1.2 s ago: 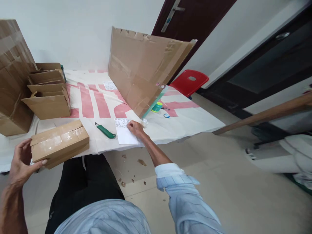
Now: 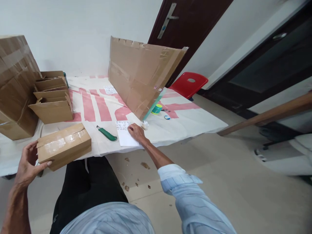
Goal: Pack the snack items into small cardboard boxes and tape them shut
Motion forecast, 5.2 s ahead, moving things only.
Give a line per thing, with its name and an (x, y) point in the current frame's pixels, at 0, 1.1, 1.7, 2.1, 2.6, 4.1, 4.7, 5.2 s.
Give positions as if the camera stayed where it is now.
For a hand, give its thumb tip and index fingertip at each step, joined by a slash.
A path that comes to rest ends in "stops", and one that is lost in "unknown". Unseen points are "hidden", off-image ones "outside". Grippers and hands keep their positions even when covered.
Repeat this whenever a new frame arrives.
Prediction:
small taped cardboard box: (64, 146) (64, 143) (55, 148) stops
left hand: (52, 161)/(37, 142) (70, 148)/(69, 141) (95, 151)/(99, 147) (103, 157)/(107, 153) (108, 155)/(112, 150) (125, 125)/(129, 124) stops
right hand: (129, 129)/(128, 131) (130, 127)/(129, 127) (129, 127)/(130, 128) (130, 127)/(130, 127) (131, 126)/(130, 127) (129, 123)/(128, 126) (130, 124)/(129, 124) (131, 123)/(132, 124)

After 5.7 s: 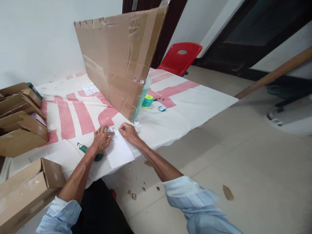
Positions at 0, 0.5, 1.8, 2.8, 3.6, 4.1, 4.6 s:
small taped cardboard box: (27, 194) (27, 194) (27, 194) (27, 194) (27, 194) (27, 194) (36, 198)
green utility knife: (87, 151) (87, 151) (87, 151) (87, 151) (87, 151) (87, 151) (86, 158)
left hand: (109, 138)/(114, 134) (107, 135)/(112, 131) (113, 131)/(114, 131) (112, 133)/(114, 130) (91, 171)/(97, 168) outside outside
right hand: (120, 130)/(120, 131) (119, 130)/(119, 131) (116, 130)/(118, 130) (117, 130)/(117, 132) (119, 149)/(117, 148) (108, 155)/(106, 152) (78, 167)/(83, 162)

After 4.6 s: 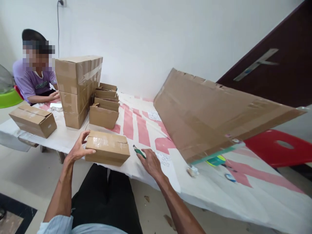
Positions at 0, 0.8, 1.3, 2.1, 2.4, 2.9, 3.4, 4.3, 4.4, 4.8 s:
small taped cardboard box: (107, 148) (108, 152) (109, 155) (109, 154) (109, 154) (110, 153) (110, 150) stops
green utility knife: (140, 153) (134, 139) (116, 143) (111, 140) (114, 139) (150, 142) (137, 156) (141, 159) (141, 159) hidden
left hand: (96, 152)/(91, 132) (98, 160)/(92, 142) (98, 163)/(94, 142) (98, 162)/(94, 142) (99, 160)/(94, 141) (99, 159)/(95, 139) (96, 155)/(95, 133) (99, 163)/(94, 133) stops
right hand: (137, 153)/(139, 153) (136, 142)/(133, 143) (116, 143)/(115, 146) (109, 140)/(108, 143) (110, 140)/(112, 141) (149, 142)/(149, 145) (136, 143)/(133, 144) (117, 167)/(115, 164) (117, 162)/(113, 158) (133, 151)/(134, 153)

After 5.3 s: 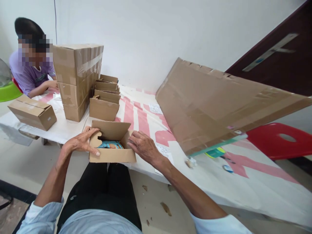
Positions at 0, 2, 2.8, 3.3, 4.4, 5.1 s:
small taped cardboard box: (112, 143) (117, 146) (119, 146) (119, 146) (119, 139) (119, 139)
colorful snack packet: (111, 145) (105, 145) (112, 145) (108, 145) (120, 102) (116, 104)
left hand: (98, 154)/(100, 130) (100, 161)/(95, 133) (104, 162)/(97, 132) (101, 160)/(94, 132) (104, 100)/(96, 101) (102, 108)/(93, 111)
right hand: (130, 142)/(130, 144) (116, 146)/(113, 147) (122, 149)/(115, 143) (116, 144)/(115, 147) (146, 98)/(128, 98) (122, 99)/(121, 103)

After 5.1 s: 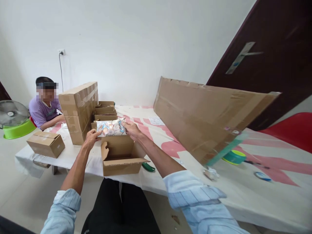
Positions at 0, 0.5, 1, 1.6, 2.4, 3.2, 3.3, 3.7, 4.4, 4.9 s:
small taped cardboard box: (122, 157) (122, 157) (122, 157) (122, 157) (127, 156) (130, 158) (130, 159) (131, 159) (129, 155) (125, 154)
colorful snack packet: (111, 127) (111, 128) (109, 118) (102, 122) (109, 137) (109, 134) (109, 133) (109, 127) stops
small open cardboard box: (105, 117) (105, 117) (105, 117) (105, 117) (105, 117) (105, 117) (119, 112) (113, 113) (107, 116) (107, 116)
left hand: (103, 131)/(97, 134) (104, 130)/(97, 134) (102, 121)/(96, 121) (98, 124)/(93, 122) (103, 138)/(98, 137) (108, 140)/(108, 133) (108, 139)/(108, 131) (109, 131)/(109, 125) (101, 141)/(102, 136) (101, 166)/(101, 156)

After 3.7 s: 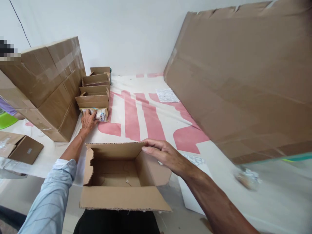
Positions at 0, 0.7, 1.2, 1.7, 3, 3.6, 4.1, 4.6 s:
small taped cardboard box: (124, 175) (120, 172) (115, 162) (104, 151) (91, 116) (91, 119) stops
green utility knife: (152, 175) (152, 175) (152, 175) hidden (141, 161) (140, 163) (145, 171) (145, 171)
left hand: (97, 120)/(96, 112) (84, 139)/(86, 130) (84, 180)/(84, 162) (87, 169)/(86, 155) (97, 129)/(98, 128) (78, 154)/(84, 150) (84, 184)/(89, 182) (85, 186)/(90, 183)
right hand: (141, 150)/(137, 149) (139, 155)/(138, 154) (128, 130)/(128, 136) (126, 145)/(123, 148) (140, 163)/(139, 157) (140, 164)/(140, 159) (94, 159)/(92, 156) (94, 155)/(94, 158)

